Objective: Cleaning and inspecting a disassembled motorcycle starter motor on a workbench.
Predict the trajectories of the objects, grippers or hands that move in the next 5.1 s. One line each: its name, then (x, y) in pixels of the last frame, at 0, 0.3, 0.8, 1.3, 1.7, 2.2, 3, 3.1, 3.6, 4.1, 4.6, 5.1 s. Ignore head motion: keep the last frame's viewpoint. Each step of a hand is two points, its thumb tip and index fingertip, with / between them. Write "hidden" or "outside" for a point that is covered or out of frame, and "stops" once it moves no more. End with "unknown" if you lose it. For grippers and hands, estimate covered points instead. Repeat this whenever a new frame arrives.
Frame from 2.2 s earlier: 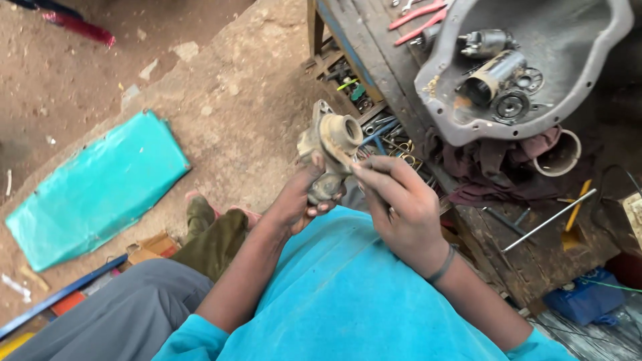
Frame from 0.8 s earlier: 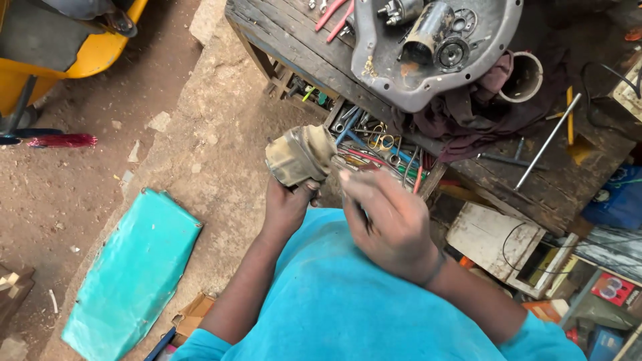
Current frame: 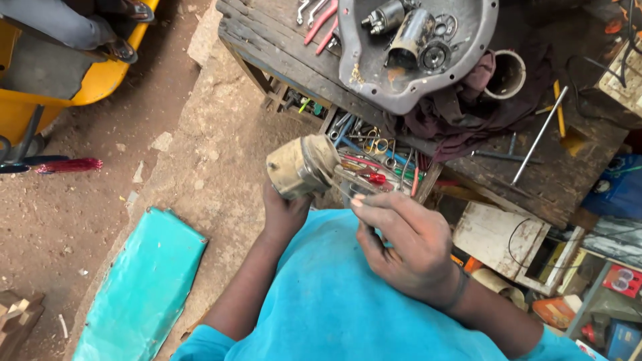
dirty metal starter motor housing: (302, 166) (315, 172) (315, 158) (330, 163) (332, 164) (323, 172) (308, 176) (310, 178) (315, 183) (310, 180) (320, 182) (319, 188)
flat rusty scraper blade: (354, 189) (368, 179) (402, 167) (413, 194) (399, 183) (388, 163) (376, 179) (375, 178) (372, 176) (370, 178) (372, 172) (377, 183)
left hand: (310, 187)/(302, 169) (321, 188)/(312, 170) (327, 181)/(326, 169) (320, 186)/(354, 183) (321, 187)/(358, 187) (306, 191)/(346, 190) (303, 193)/(331, 188) (314, 194)/(332, 189) (315, 200)/(333, 191) (308, 199)/(327, 186) (305, 202)/(328, 183) (301, 204)/(327, 194)
right hand: (361, 217)/(361, 206) (370, 207)/(370, 190) (416, 182)/(415, 160) (420, 199)/(423, 183) (408, 197)/(412, 186) (403, 178)/(401, 172) (386, 198)/(381, 162) (385, 197)/(379, 164) (383, 196)/(379, 161) (380, 198)/(376, 163) (381, 192)/(378, 156) (389, 198)/(380, 168)

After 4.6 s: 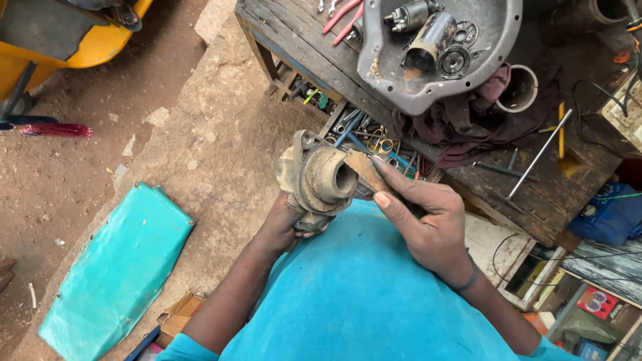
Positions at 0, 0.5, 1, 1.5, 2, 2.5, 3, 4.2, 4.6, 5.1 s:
dirty metal starter motor housing: (316, 178) (314, 184) (319, 178) (315, 179) (317, 184) (322, 181) (320, 172) (300, 167) (303, 162) (310, 159)
flat rusty scraper blade: (373, 178) (377, 189) (380, 210) (380, 192) (381, 194) (379, 200) (375, 198) (362, 195) (365, 184) (403, 183)
left hand: (298, 196)/(322, 181) (293, 197)/(319, 192) (296, 188)/(325, 194) (285, 182)/(322, 198) (291, 185)/(324, 200) (295, 185)/(326, 198) (300, 185)/(329, 187) (300, 195)/(315, 176) (312, 187)/(306, 158) (304, 180)/(318, 161)
right hand: (379, 199)/(382, 163) (386, 206)/(383, 174) (389, 228)/(388, 197) (396, 206)/(385, 171) (403, 207)/(380, 179) (398, 214)/(377, 183) (387, 218)/(378, 183) (370, 216)/(366, 178) (375, 205)/(367, 170) (401, 197)/(409, 171)

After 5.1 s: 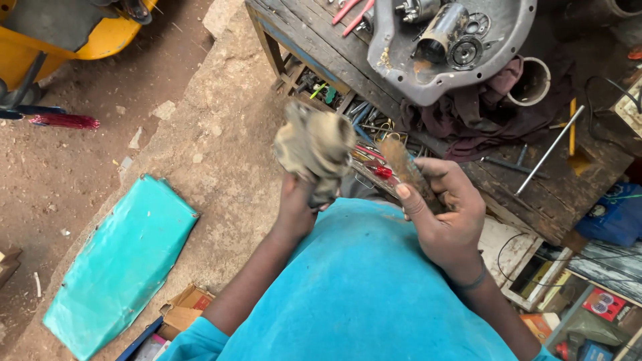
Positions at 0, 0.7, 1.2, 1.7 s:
dirty metal starter motor housing: (313, 150) (357, 156) (370, 163) (370, 170)
flat rusty scraper blade: (407, 172) (448, 193) (457, 198) (470, 189)
left hand: (307, 171)/(321, 153) (338, 164)/(375, 197) (344, 169)/(390, 198) (348, 174)/(384, 218)
right hand: (405, 187)/(413, 161) (458, 196)/(460, 179) (476, 195)/(454, 192) (489, 183)/(469, 187)

